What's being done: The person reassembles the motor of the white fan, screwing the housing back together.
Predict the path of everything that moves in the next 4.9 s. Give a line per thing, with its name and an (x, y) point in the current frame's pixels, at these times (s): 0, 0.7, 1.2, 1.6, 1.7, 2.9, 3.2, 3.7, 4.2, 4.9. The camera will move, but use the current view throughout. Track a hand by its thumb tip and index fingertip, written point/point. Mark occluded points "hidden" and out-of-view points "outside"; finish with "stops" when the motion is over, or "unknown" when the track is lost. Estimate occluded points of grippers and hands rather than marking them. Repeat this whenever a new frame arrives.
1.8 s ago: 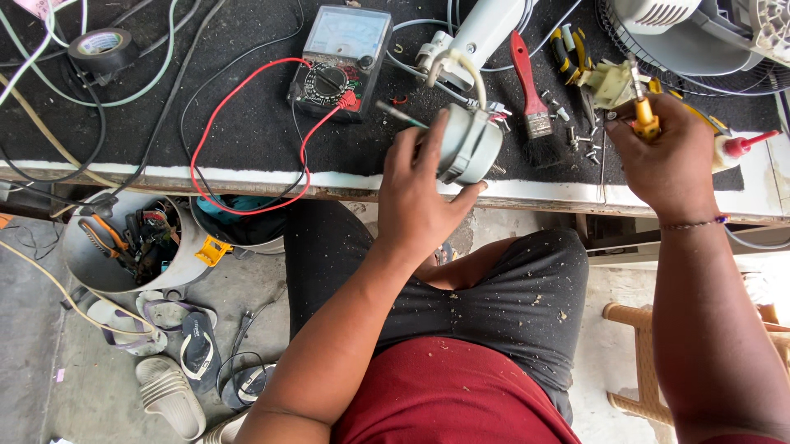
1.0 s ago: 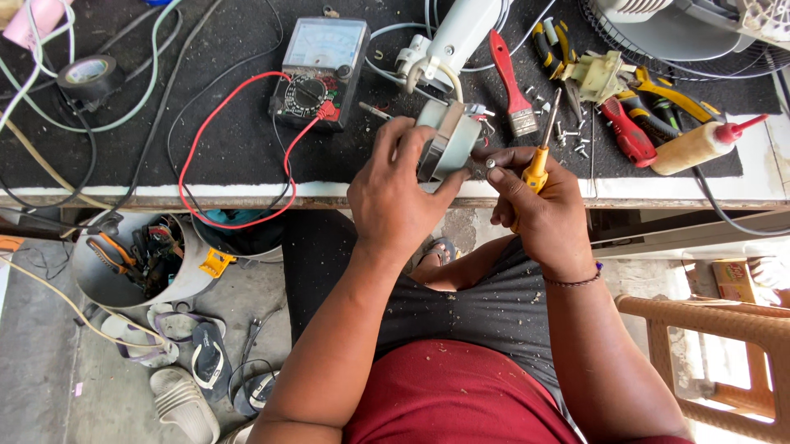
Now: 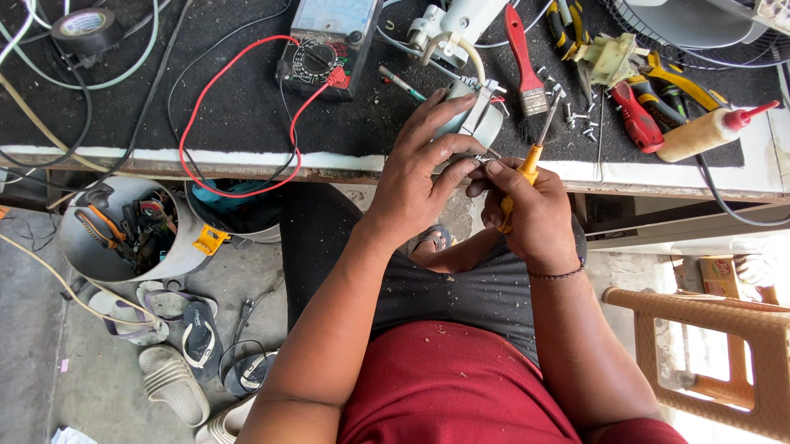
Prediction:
yellow-handled screwdriver: (528, 168) (529, 163) (530, 160) (531, 159) (534, 158) (511, 161) (499, 160) (512, 157) (506, 156) (495, 126)
left hand: (471, 155)/(479, 150) (475, 156)/(478, 151) (478, 155)/(482, 148) (479, 155)/(482, 148) (479, 155)/(481, 149) (441, 132)/(457, 141) (433, 124)/(449, 131) (438, 117)/(450, 122) (438, 115)/(450, 117) (441, 107)/(439, 101)
right hand: (491, 167)/(478, 179) (483, 172)/(485, 170) (483, 169)/(480, 166) (482, 169)/(481, 168) (480, 172)/(485, 165) (472, 152)/(487, 148) (465, 149)/(482, 146) (476, 145)/(483, 131) (466, 141)/(480, 131) (457, 129)/(468, 110)

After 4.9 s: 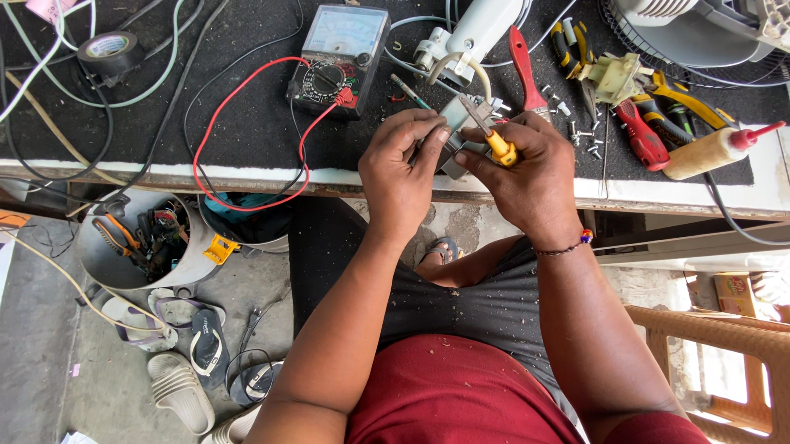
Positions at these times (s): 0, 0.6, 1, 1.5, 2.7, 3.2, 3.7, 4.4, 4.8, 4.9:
yellow-handled screwdriver: (497, 146) (493, 145) (495, 145) (500, 148) (512, 154) (551, 189) (518, 204) (514, 198) (533, 187) (534, 187)
left hand: (444, 127)/(442, 121) (436, 136)/(443, 123) (438, 137)/(445, 123) (439, 132)/(447, 120) (464, 164)/(457, 129) (453, 147)/(443, 120) stops
right hand: (460, 147)/(471, 129) (457, 147)/(467, 127) (459, 147)/(470, 129) (460, 152)/(472, 133) (470, 158)/(487, 133) (535, 208)/(537, 175) (509, 217)/(518, 188) (511, 211)/(519, 179) (550, 204)/(556, 191) (560, 200)/(560, 188)

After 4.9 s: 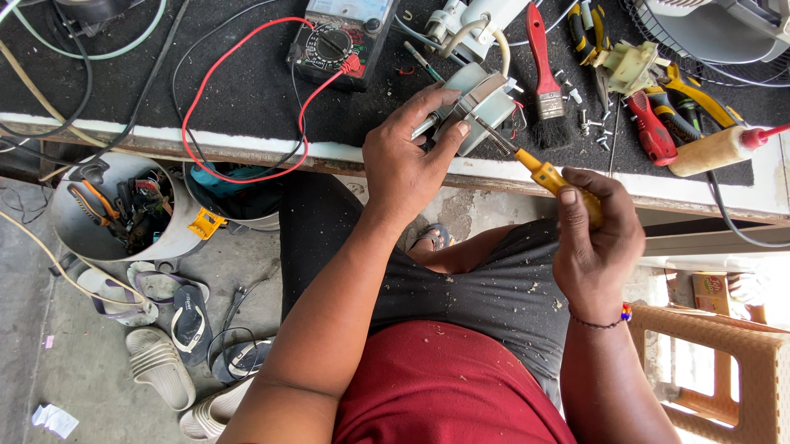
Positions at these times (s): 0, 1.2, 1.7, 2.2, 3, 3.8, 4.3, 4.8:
left hand: (460, 126)/(456, 96) (466, 120)/(455, 92) (467, 124)/(455, 75) (462, 127)/(447, 70) (465, 129)/(460, 79) (464, 129)/(453, 95) (464, 128)/(448, 100) (464, 127)/(459, 86)
right hand: (571, 190)/(571, 178) (580, 204)/(577, 193) (566, 209)/(581, 190) (561, 212)/(584, 197) stops

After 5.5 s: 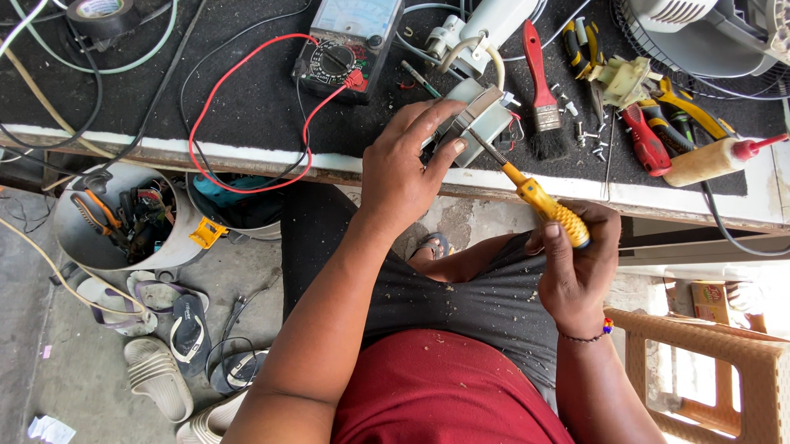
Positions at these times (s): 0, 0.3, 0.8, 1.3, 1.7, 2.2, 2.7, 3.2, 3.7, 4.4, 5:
yellow-handled screwdriver: (527, 187) (523, 187) (519, 194) (522, 190) (519, 193) (516, 194) (513, 186) (509, 182) (513, 190) (576, 217) (541, 149)
white plastic fan neck: (490, 23) (490, 23) (490, 23) (490, 23) (490, 23) (490, 23) (490, 23) (490, 23) (490, 23) (490, 23) outside
left hand: (465, 137)/(462, 99) (464, 138)/(461, 100) (468, 141)/(468, 103) (478, 160)/(464, 110) (478, 160)/(462, 109) (478, 157)/(463, 108) (479, 158)/(465, 106) (478, 160)/(463, 110) (475, 160)/(458, 111) (477, 163)/(439, 99) (458, 145)/(456, 109)
right hand: (553, 226)/(567, 213) (566, 214)/(544, 218) (528, 232)/(537, 193) (528, 218)/(530, 178) (524, 215)/(522, 177) (539, 210)/(508, 204) (518, 206)/(518, 168) (516, 199)/(507, 164) (529, 190)/(507, 172) (568, 222)/(558, 203) (504, 162)/(503, 145)

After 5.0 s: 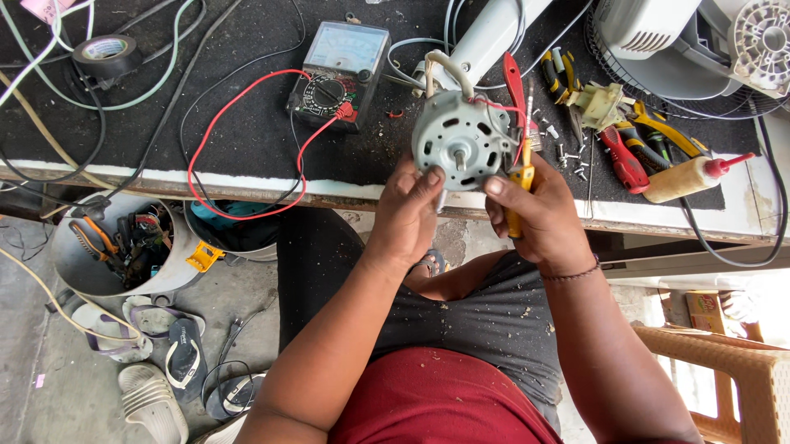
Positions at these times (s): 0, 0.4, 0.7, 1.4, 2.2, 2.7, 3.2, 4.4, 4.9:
grey metal fan motor: (459, 141) (478, 136) (490, 138) (476, 138) (443, 146) (443, 139) (447, 141) (441, 145) (447, 140)
yellow-handled screwdriver: (523, 173) (546, 142) (549, 152) (524, 152) (524, 149) (631, 139) (582, 151) (509, 170) (528, 170)
left hand: (444, 172)/(442, 138) (463, 176)/(450, 108) (428, 123)/(463, 70) (438, 176)/(424, 101) (454, 183)/(426, 115) (459, 172)/(421, 113) (463, 168)/(429, 103) (467, 181)/(433, 118) (463, 165)/(465, 104)
right hand: (488, 186)/(488, 169) (479, 171)/(506, 119) (482, 184)/(511, 110) (469, 184)/(510, 102) (488, 183)/(499, 112) (600, 147)/(604, 139) (575, 163)/(579, 151) (471, 160)/(480, 152) (484, 162)/(500, 148)

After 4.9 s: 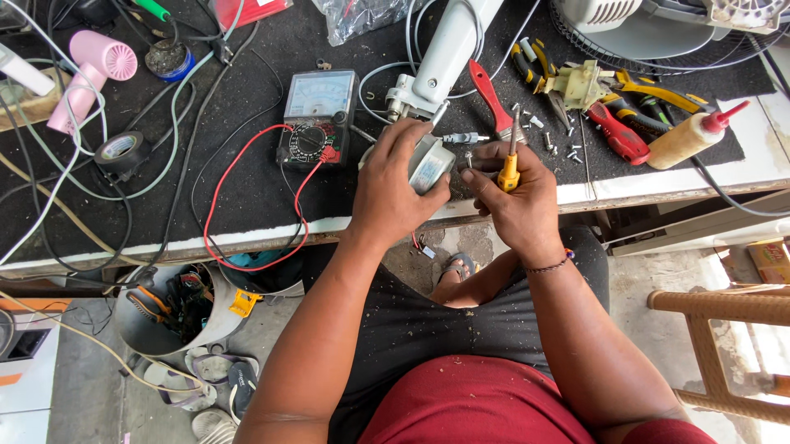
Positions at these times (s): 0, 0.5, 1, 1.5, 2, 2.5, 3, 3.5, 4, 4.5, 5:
grey metal fan motor: (422, 162) (415, 168) (414, 168) (416, 167) (415, 168) (415, 168) stops
yellow-handled screwdriver: (509, 171) (502, 166) (501, 170) (492, 171) (490, 169) (493, 169) (493, 168) (494, 165) (497, 165) (495, 145) (474, 150)
small silver screw: (469, 159) (452, 164) (449, 163) (448, 166) (447, 166) (448, 166) (447, 167) (448, 166) (448, 167) (446, 150) (434, 150)
left hand: (445, 181)/(430, 126) (441, 176)/(425, 120) (436, 166)/(442, 143) (437, 166)/(446, 157) (437, 166)/(445, 156) (438, 166)/(446, 155) (438, 166)/(445, 156) (438, 166)/(445, 155) (438, 165)/(444, 156) (423, 154)/(422, 144) (420, 153)/(420, 146)
right hand: (464, 173)/(477, 156) (459, 170)/(465, 159) (457, 173)/(467, 166) (458, 171)/(457, 177) (459, 171)/(455, 178) (457, 170)/(454, 178) (457, 171)/(455, 177) (456, 175)/(458, 174) (456, 176)/(462, 174) (456, 152)/(462, 152) (441, 155)/(446, 149)

